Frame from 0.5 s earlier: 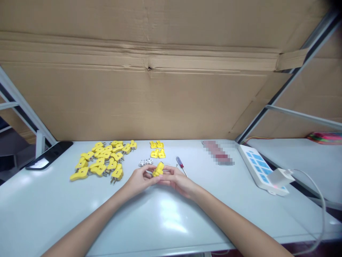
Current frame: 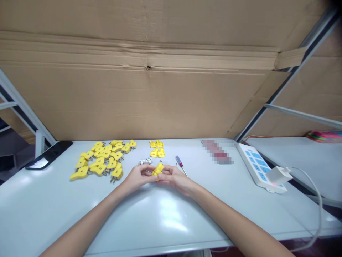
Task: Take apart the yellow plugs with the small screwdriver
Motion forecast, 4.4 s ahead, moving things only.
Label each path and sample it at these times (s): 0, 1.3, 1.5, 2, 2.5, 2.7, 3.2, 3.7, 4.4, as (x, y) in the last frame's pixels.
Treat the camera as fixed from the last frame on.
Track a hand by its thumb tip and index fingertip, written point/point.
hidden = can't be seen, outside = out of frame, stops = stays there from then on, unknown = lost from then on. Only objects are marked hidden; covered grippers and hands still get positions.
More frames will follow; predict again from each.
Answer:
yellow plug body with metal pins: (158, 170) (158, 183) stops
yellow plug cover half: hidden (155, 169) (155, 169) (160, 172) (156, 168) (154, 165) (152, 163) (152, 163) (150, 159)
left hand: (158, 178)/(157, 171) (152, 166)/(153, 168) (152, 165)/(154, 169) (158, 168)/(160, 172) (154, 164)/(155, 170) (151, 162)/(151, 167) (149, 161)/(149, 165) (149, 162)/(149, 165) (147, 161)/(146, 161)
right hand: (157, 176)/(155, 172) (161, 176)/(160, 173) (161, 173)/(160, 171) (162, 172)/(156, 171) (161, 173)/(157, 170) (170, 162)/(169, 159) (179, 162)/(177, 163) (180, 164)/(176, 166) (170, 163)/(166, 159)

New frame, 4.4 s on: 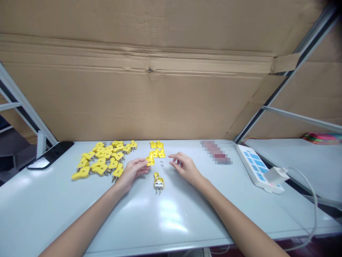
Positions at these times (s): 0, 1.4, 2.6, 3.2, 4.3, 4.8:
small screwdriver with red and blue handle: (181, 163) (181, 163) (177, 162) (172, 162) stops
yellow plug body with metal pins: (158, 183) (160, 183) (158, 179) (161, 179) (164, 183) (165, 185)
yellow plug cover half: (151, 159) (171, 154) stops
left hand: (149, 161)/(147, 161) (152, 188)/(159, 177) (160, 183)/(161, 177) (161, 184)/(164, 178) (165, 188)/(167, 184) (166, 190)/(168, 184)
right hand: (170, 163)/(167, 159) (175, 155)/(172, 155) (177, 149)/(176, 154) (175, 151)/(175, 152) (167, 162)/(169, 155) (170, 162)/(170, 154)

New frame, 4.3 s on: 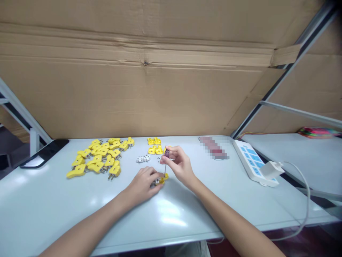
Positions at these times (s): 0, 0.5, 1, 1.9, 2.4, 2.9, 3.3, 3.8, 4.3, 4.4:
left hand: (162, 184)/(164, 180) (162, 186)/(164, 180) (160, 184)/(163, 178) (158, 181)/(159, 174) stops
right hand: (163, 158)/(165, 151) (166, 158)/(166, 150) (168, 157)/(164, 146) (166, 158)/(166, 146) (165, 160)/(167, 146) (164, 160)/(167, 146) (165, 159)/(169, 144) (169, 157)/(169, 146) stops

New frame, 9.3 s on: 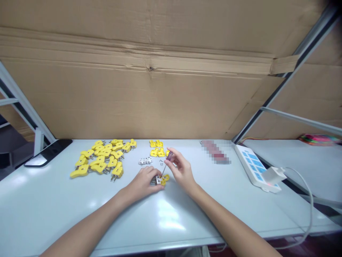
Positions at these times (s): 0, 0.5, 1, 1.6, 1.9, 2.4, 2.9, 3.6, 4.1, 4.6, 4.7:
small screwdriver with red and blue handle: (167, 162) (168, 163) (168, 164) (168, 161) (167, 161) (168, 160) (169, 162) (170, 162) (170, 161) (180, 156) (183, 155)
right hand: (167, 161)/(166, 149) (168, 162)/(165, 154) (169, 161)/(167, 153) (169, 160)/(167, 150) (171, 160)/(168, 147) (170, 161)/(169, 146) (172, 160)/(170, 149) (171, 159)/(171, 147) (170, 159)/(171, 146) (180, 150)/(183, 139) (183, 148)/(185, 139)

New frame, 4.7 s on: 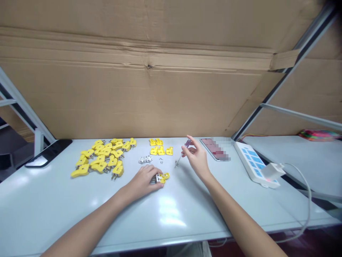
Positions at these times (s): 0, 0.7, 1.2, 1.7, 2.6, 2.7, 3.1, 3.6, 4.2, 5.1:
small screwdriver with red and blue handle: (183, 153) (185, 163) stops
yellow plug body with metal pins: (161, 178) (161, 178) (159, 176) (160, 171) (158, 180) stops
left hand: (163, 185)/(163, 177) (162, 185)/(163, 177) (160, 183)/(161, 174) (151, 175)/(159, 174) (159, 183)/(160, 176) (157, 173)/(159, 172) (158, 169)/(158, 170) (158, 166)/(156, 167) (159, 165)/(158, 169) (157, 169)/(156, 173)
right hand: (183, 146)/(185, 137) (179, 157)/(177, 154) (164, 173)/(163, 174) (161, 168)/(157, 168) (167, 160)/(165, 158) (166, 161)/(164, 159) (158, 165)/(157, 162) (156, 165)/(158, 165) (156, 166)/(155, 166) (162, 163)/(159, 165)

